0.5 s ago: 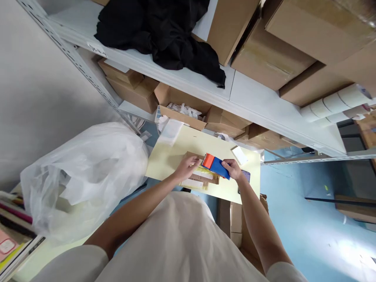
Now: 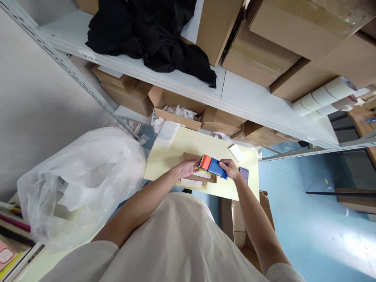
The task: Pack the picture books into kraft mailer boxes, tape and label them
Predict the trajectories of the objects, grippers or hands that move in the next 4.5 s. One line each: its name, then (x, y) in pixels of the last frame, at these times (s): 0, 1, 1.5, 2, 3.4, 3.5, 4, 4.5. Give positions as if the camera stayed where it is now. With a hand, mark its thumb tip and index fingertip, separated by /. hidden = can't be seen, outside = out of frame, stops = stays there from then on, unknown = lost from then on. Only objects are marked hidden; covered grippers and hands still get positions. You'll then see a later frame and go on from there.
blue and orange tape dispenser: (213, 166) (212, 165) (207, 165) (206, 165) (231, 171) (232, 171) (244, 177) (237, 174)
small kraft box with white labels: (197, 175) (197, 175) (197, 175) (196, 172) (205, 165) (206, 164) (205, 163) (199, 164)
left hand: (201, 160)/(200, 161) (180, 154)/(178, 156) (180, 160)/(179, 162) (184, 166)/(180, 157) (209, 182)/(213, 158) (215, 181)/(221, 160) (215, 179)/(222, 163) (214, 178)/(220, 169)
right hand: (219, 163)/(224, 170) (215, 161)/(222, 169) (209, 161)/(213, 167) (208, 161)/(214, 169) (229, 169)/(234, 174) (229, 169)/(234, 174) (239, 174)/(243, 179) (221, 168)/(220, 168)

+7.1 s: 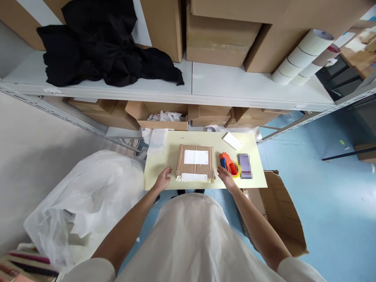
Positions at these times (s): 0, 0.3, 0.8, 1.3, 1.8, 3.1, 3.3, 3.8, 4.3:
left hand: (172, 175)/(172, 167) (182, 182)/(178, 165) (183, 165)/(176, 156) (176, 161)/(172, 153) (186, 165)/(182, 163) (188, 175)/(178, 153) (188, 174)/(177, 153) (173, 161)/(166, 149) (161, 147)/(150, 145)
right hand: (218, 173)/(217, 165) (208, 183)/(212, 166) (210, 164)/(214, 156) (219, 165)/(221, 152) (213, 166)/(215, 163) (214, 174)/(212, 145) (214, 172)/(212, 146) (210, 170)/(219, 155) (208, 171)/(219, 156)

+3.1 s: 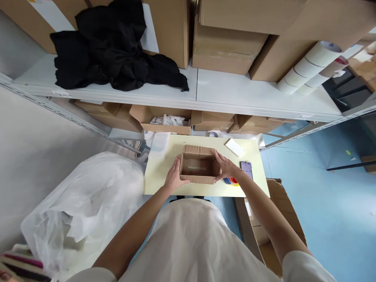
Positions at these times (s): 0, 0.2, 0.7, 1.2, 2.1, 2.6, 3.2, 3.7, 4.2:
white wrapped packet: (159, 143) (159, 143) (159, 143) (160, 143) (156, 151) (192, 160) (199, 166) (196, 166) (196, 166)
left hand: (189, 181)/(179, 158) (189, 180)/(179, 158) (174, 166)/(167, 154) (163, 150)/(152, 148) (151, 158)/(146, 153) (183, 158)/(182, 150) (196, 164)/(195, 158) (188, 165)/(187, 156) (174, 193)/(178, 166)
right hand: (216, 182)/(214, 152) (215, 180)/(215, 152) (212, 177)/(222, 162) (209, 178)/(222, 163) (208, 177)/(220, 163) (209, 184)/(218, 163) (210, 183)/(218, 163) (211, 182)/(223, 163) (220, 178)/(223, 164)

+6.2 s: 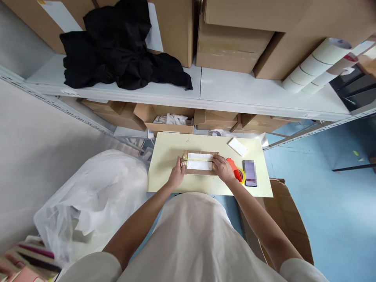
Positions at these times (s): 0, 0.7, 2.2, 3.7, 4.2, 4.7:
blue and orange tape dispenser: (236, 172) (236, 172) (238, 155) (209, 163) stops
small kraft box with white labels: (200, 163) (199, 162) (199, 167) (196, 171) stops
left hand: (184, 166)/(179, 156) (185, 168)/(178, 153) (193, 179)/(197, 164) (195, 159)/(193, 163) (191, 159)/(193, 162) (193, 162)/(193, 164)
right hand: (215, 163)/(210, 160) (211, 166)/(209, 158) (241, 161)/(240, 164) (212, 158)/(220, 164) stops

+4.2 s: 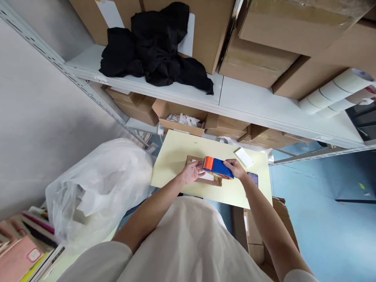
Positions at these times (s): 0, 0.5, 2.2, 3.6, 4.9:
blue and orange tape dispenser: (218, 167) (217, 168) (215, 170) (238, 175) (248, 182)
left hand: (200, 160)/(201, 164) (202, 163)/(202, 166) (187, 166)/(188, 164) (215, 189)/(219, 165) (220, 184)/(225, 175)
right hand: (222, 163)/(229, 170) (221, 164)/(227, 171) (217, 165)/(224, 172) (237, 172)/(243, 178) (229, 176)/(229, 179)

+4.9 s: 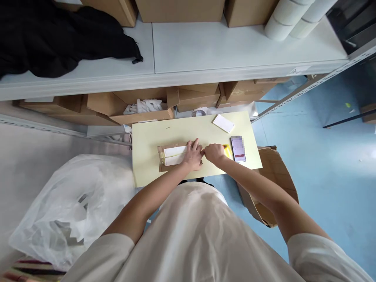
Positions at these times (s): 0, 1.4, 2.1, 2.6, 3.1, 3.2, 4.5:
blue and orange tape dispenser: (226, 151) (218, 148) (214, 151) (214, 151) (216, 148) (218, 148) (219, 146)
small kraft box with white labels: (179, 156) (180, 154) (174, 156) (174, 149) (174, 148) (175, 146) (189, 143)
left hand: (202, 162)/(204, 151) (163, 160)/(163, 153) (162, 161)/(163, 157) (163, 151)/(161, 148) (173, 149)/(169, 135) (186, 150)/(185, 134) (212, 139)/(210, 138)
right hand: (207, 151)/(209, 153) (215, 159)/(216, 152) (193, 153)/(194, 148) (189, 147)/(192, 145) (209, 155)/(214, 149) (210, 156)/(216, 151) (223, 149)/(222, 157)

